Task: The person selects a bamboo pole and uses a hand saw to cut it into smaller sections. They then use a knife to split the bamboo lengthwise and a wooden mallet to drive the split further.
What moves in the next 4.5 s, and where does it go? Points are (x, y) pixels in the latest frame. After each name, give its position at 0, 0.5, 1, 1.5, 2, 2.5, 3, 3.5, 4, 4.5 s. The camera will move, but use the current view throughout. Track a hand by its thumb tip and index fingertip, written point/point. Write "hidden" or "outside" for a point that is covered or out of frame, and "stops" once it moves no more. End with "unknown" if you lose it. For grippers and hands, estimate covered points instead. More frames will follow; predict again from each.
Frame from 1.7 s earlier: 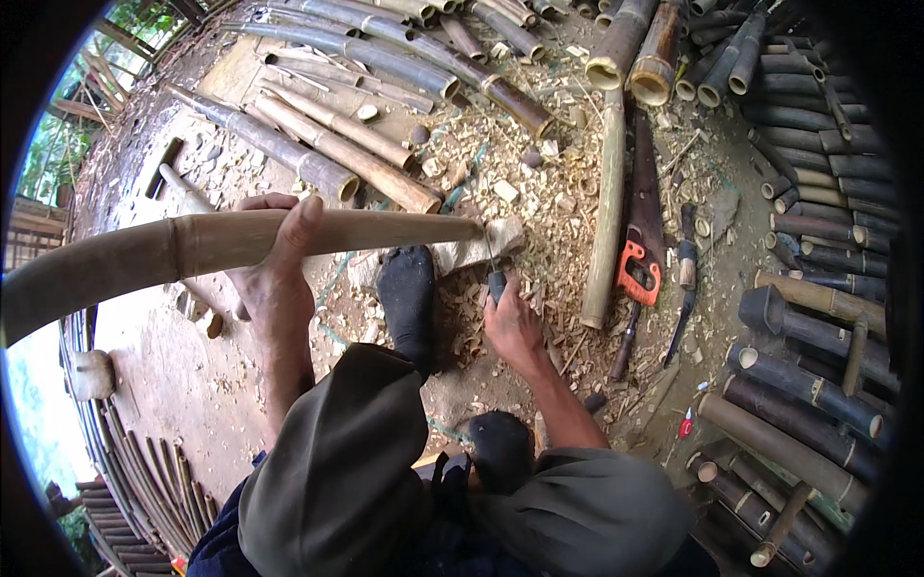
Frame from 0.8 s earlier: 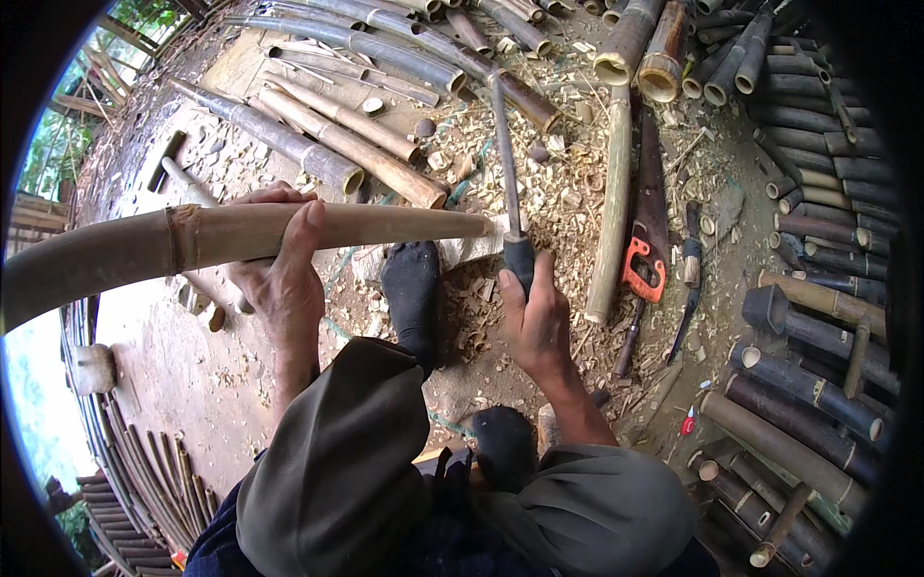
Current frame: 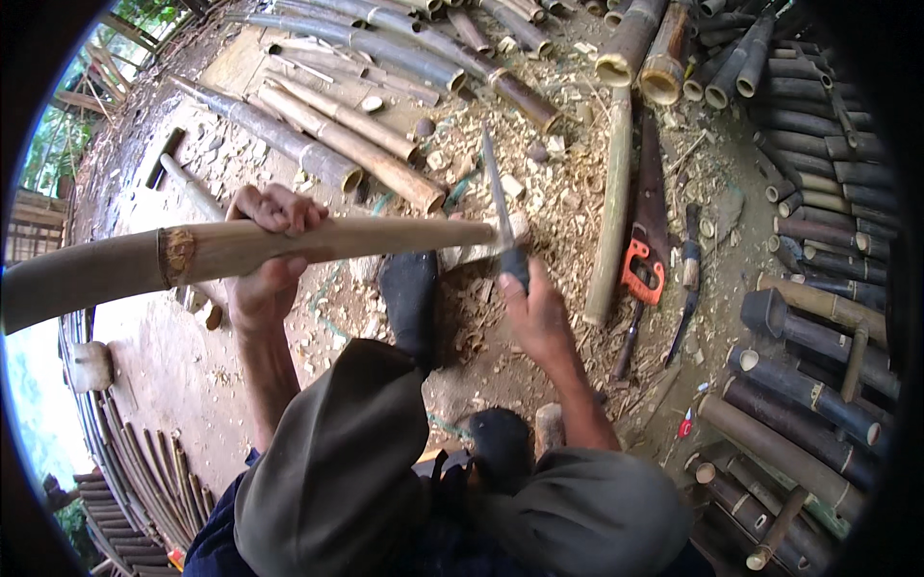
bamboo pole with one dark end: (274, 244) (266, 249) (277, 279) (290, 280) (307, 239) (448, 236) (677, 223) (685, 238) stops
long knife with black handle: (502, 216) (509, 198) (512, 194) (520, 243) (679, 302) (676, 352) stops
pale green bamboo pole: (614, 206) (614, 206) (614, 206) (614, 206) (614, 206) (614, 206) (614, 206) (624, 205) (712, 247) (728, 263)
left hand: (298, 267)/(271, 222) (299, 292)/(274, 248) (306, 341)/(279, 295) (279, 292)/(291, 300) (288, 200)/(282, 201) (466, 222)/(452, 210) (466, 280)/(468, 262) (466, 273)/(464, 263) (464, 266)/(461, 255) (413, 299)/(424, 299)
right hand: (505, 278)/(519, 274) (513, 274)/(526, 265) (511, 278)/(524, 266) (513, 285)/(529, 280) (649, 330)/(671, 332) (632, 352)/(660, 342) (644, 299)/(675, 278) (593, 267)/(636, 243) (690, 298)/(719, 280) (522, 433)/(530, 427)

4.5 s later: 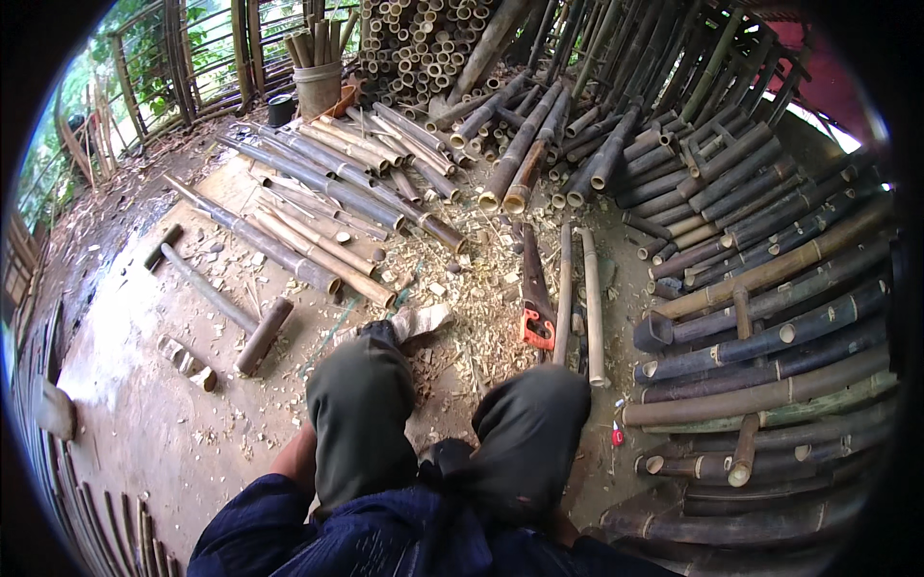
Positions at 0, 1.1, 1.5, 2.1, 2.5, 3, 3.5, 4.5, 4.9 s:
thick tan bamboo pole: (325, 258) (326, 258) (327, 269) (379, 289) (345, 374) (342, 356) (343, 362) stops
hand saw with orange handle: (534, 291) (534, 291) (534, 291) (534, 291) (534, 291) (535, 292) (542, 292) (447, 322) (446, 330)
left hand: (377, 363)/(384, 364) (355, 342)/(358, 343) (307, 268)/(307, 276) (339, 344)/(334, 323) (325, 387)/(326, 362) (407, 339)/(399, 318) (429, 340)/(415, 327) (431, 344)/(419, 328) (427, 345)/(418, 336)
right hand: (476, 468)/(482, 468) (392, 304)/(399, 299) (367, 314)/(377, 306) (431, 367)/(443, 340) (458, 354)/(477, 344) (520, 336)/(533, 326) (548, 315)/(548, 313) (462, 355)/(466, 340) (468, 371)/(469, 353)

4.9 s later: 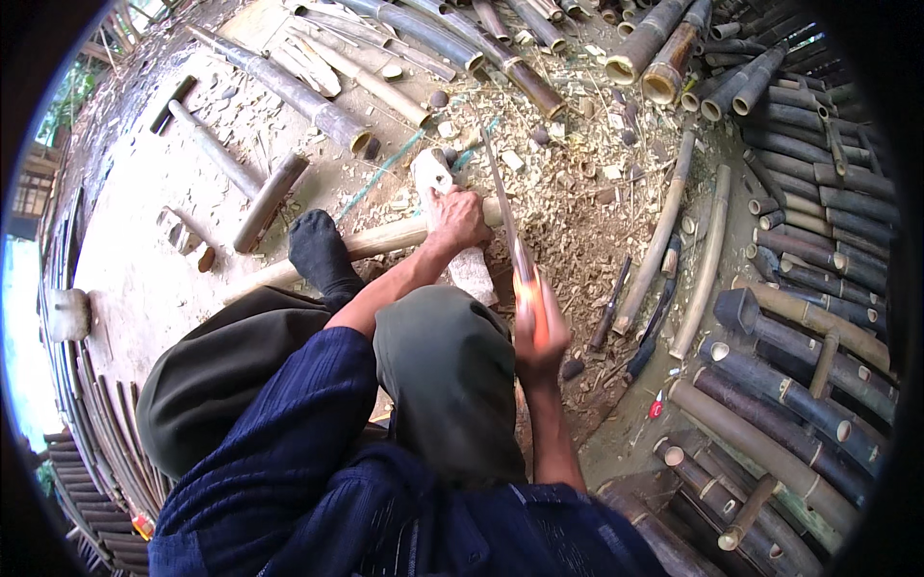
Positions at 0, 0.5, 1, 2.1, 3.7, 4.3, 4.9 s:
thick tan bamboo pole: (370, 242) (357, 244) (372, 244) (324, 195) (375, 235) stops
hand saw with orange handle: (514, 245) (508, 260) (534, 328) (599, 370) (549, 279) (529, 237) (535, 249)
left hand: (480, 234)/(471, 219) (479, 236)/(468, 217) (484, 237)/(470, 216) (323, 178)/(312, 179) (498, 190)/(468, 206) (475, 227)/(469, 207) (476, 220)/(471, 204)
right hand: (528, 314)/(536, 285) (536, 335)/(539, 308) (550, 393)/(559, 361) (642, 414)/(632, 399) (580, 367)/(585, 336) (545, 307)/(555, 278) (550, 317)/(554, 292)

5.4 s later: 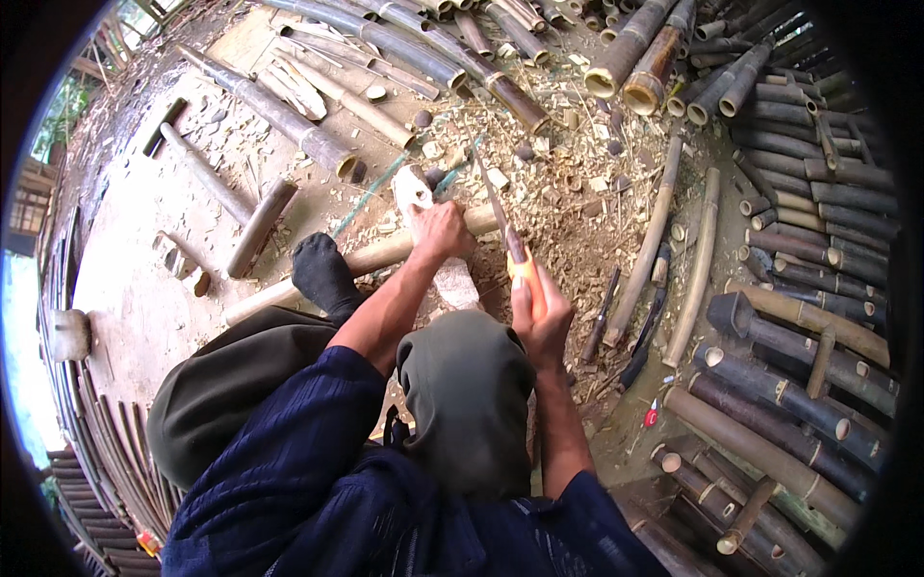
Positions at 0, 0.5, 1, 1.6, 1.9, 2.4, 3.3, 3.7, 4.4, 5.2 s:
thick tan bamboo pole: (368, 258) (360, 259) (366, 256) (369, 255) (337, 270) (359, 263) (437, 229) stops
pale notched wooden block: (440, 252) (440, 252) (440, 252) (440, 252) (440, 252) (420, 225) (446, 203) stops
hand saw with orange handle: (511, 238) (508, 259) (506, 241) (611, 420) hidden hidden hidden hidden hidden hidden
dark metal chisel: (601, 317) (601, 317) (601, 317) (601, 317) (601, 317) (601, 317) (601, 317) (595, 319) (444, 117) (453, 152)
wooden log mallet: (523, 403) (523, 403) (523, 403) (523, 403) (523, 403) (523, 403) (523, 403) (523, 403) (523, 403) (595, 335)
left hand: (464, 241)/(458, 223) (453, 236)/(448, 225) (458, 236)/(445, 222) (361, 146)/(358, 118) (382, 296)/(388, 289) (363, 248)/(368, 251) (451, 275)/(442, 273) (452, 272)/(443, 270) (479, 146)/(477, 137) (515, 150)/(498, 167)
right hand: (524, 299)/(524, 284) (530, 329)/(535, 307) (538, 306)/(541, 281) (575, 472)/(606, 458) (568, 456)/(596, 438) (456, 304)/(486, 264) (549, 322)/(565, 319) (575, 359)/(584, 365) (583, 362)/(572, 365) (579, 358)/(587, 339)

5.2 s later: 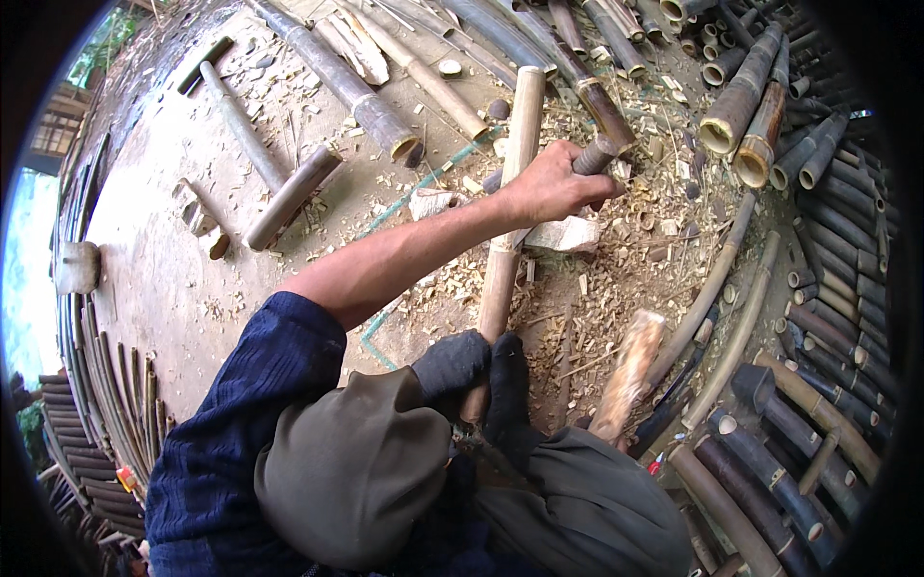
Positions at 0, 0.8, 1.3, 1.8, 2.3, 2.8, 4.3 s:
dark metal chisel: (563, 188) (550, 189) (546, 182) (517, 202) (610, 187) (606, 217) (570, 192)
wooden log mallet: (625, 378) (864, 260) hidden (850, 121) (794, 258) (784, 266) (774, 193)
left hand: (618, 191)/(593, 202) (598, 180)/(577, 192) (594, 172)/(576, 187) (540, 199)/(531, 204) (645, 201)/(628, 199) (648, 229)/(615, 229) (610, 177)/(598, 164)
right hand: (616, 422)/(626, 398) (779, 320)/(802, 267) unknown

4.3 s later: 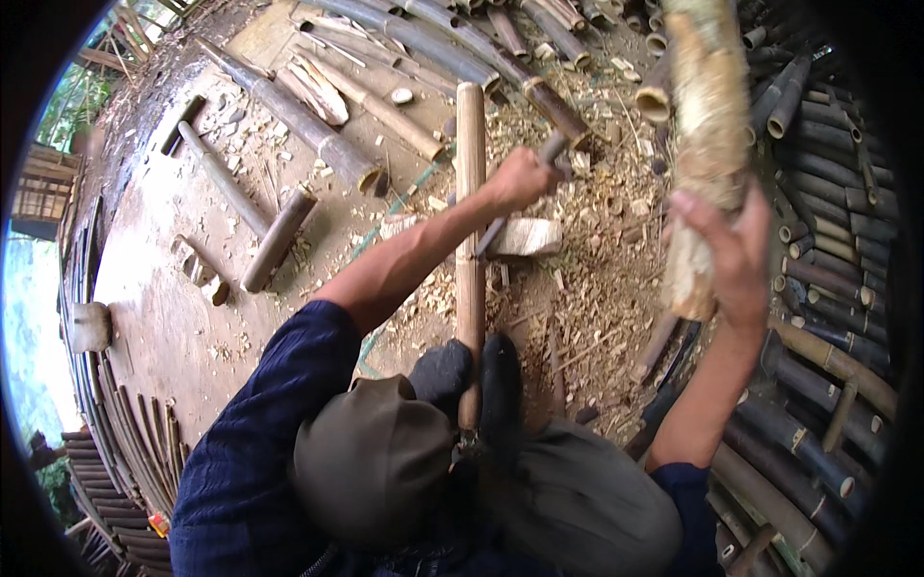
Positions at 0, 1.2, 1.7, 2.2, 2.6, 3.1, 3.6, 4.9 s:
dark metal chisel: (521, 193) (519, 270) (524, 268) (535, 283) (527, 280) (519, 225) (519, 213) (398, 203)
wooden log mallet: (710, 144) (690, 217) (700, 215) (769, 234) (751, 197) (699, 192) (619, 223) (631, 230)
left hand: (564, 171)/(553, 161) (569, 271)/(554, 283) (575, 275)/(554, 283) (576, 296)/(554, 297) (566, 298)/(558, 292) (557, 243)/(533, 247) (552, 239)/(548, 242) (365, 155)/(386, 171)
right hand: (678, 199)/(687, 159) (662, 264)/(661, 242) (672, 268)/(671, 243) (703, 270)/(711, 231) (694, 284)/(719, 229) (659, 299)/(692, 228) (612, 297)/(645, 222) (604, 307)/(643, 237)

